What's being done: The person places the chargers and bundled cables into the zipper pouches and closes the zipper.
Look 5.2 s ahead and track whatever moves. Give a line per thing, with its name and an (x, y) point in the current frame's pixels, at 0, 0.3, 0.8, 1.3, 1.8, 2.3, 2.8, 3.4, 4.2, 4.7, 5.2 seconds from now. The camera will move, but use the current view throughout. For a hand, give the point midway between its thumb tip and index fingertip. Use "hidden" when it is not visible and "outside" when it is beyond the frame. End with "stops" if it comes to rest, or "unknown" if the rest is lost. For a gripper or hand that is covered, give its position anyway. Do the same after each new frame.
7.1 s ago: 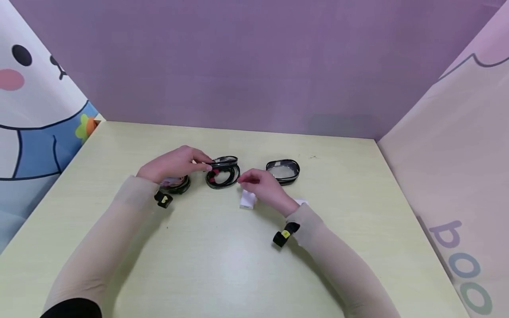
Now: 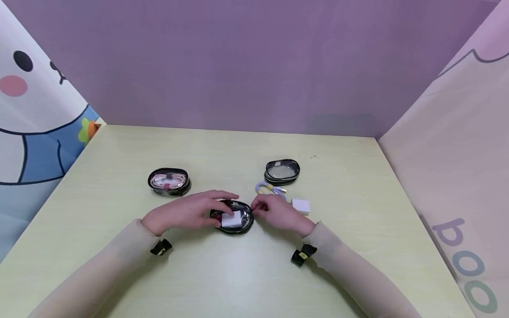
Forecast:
white charger: (231, 219) (231, 218) (233, 218) (233, 217) (233, 217) (236, 215) (236, 211) (238, 210) stops
left hand: (224, 221) (229, 225) (232, 222) (232, 222) (232, 221) (234, 222) (232, 215) stops
right hand: (251, 213) (250, 207) (253, 208) (258, 218) (256, 228) (255, 216) (254, 202) (256, 209) (256, 213) stops

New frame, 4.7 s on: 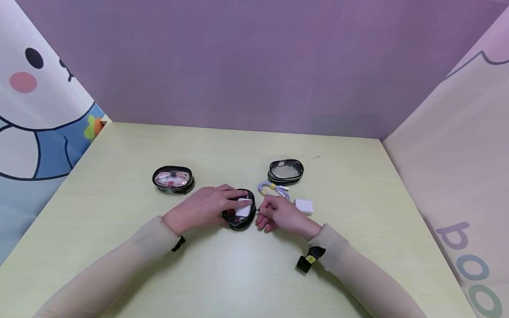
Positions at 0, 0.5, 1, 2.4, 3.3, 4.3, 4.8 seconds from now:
clear zipper pouch with black trim: (239, 210) (240, 210) (242, 208) (247, 206) (247, 203) (243, 196) (233, 181)
white charger: (243, 208) (243, 207) (245, 205) (247, 202) (246, 198) (243, 193) (234, 179)
left hand: (237, 215) (238, 214) (241, 214) (241, 207) (242, 207) (238, 200) (229, 186)
right hand: (259, 213) (260, 214) (260, 217) (263, 206) (262, 217) (257, 215) (271, 206)

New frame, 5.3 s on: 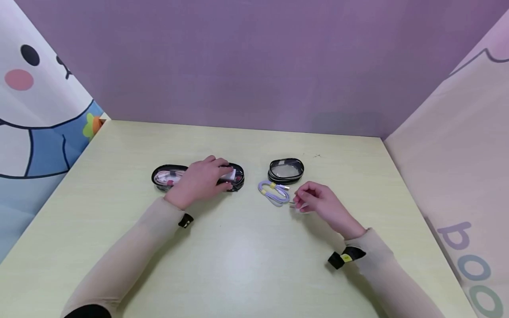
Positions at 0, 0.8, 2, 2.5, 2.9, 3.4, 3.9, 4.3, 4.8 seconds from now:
white charger: (304, 206) (304, 206) (303, 197) (302, 185) (298, 184) (295, 181) stops
left hand: (231, 179) (268, 170) (280, 170) stops
right hand: (296, 195) (307, 202) (307, 198) (306, 185) (302, 184) (300, 181) (301, 180) (302, 183) (284, 195)

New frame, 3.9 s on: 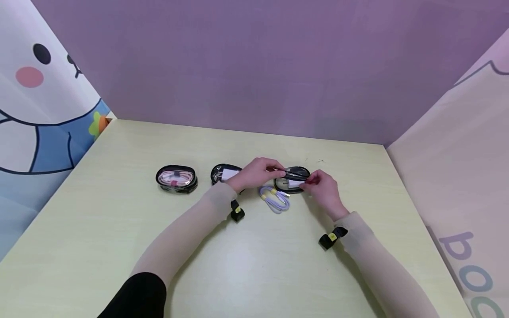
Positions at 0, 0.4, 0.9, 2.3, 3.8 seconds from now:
bundled lavender cable: (274, 200) (274, 200) (274, 200) (301, 189) (292, 175)
right hand: (304, 185) (305, 187) (287, 199) (313, 189) (300, 184)

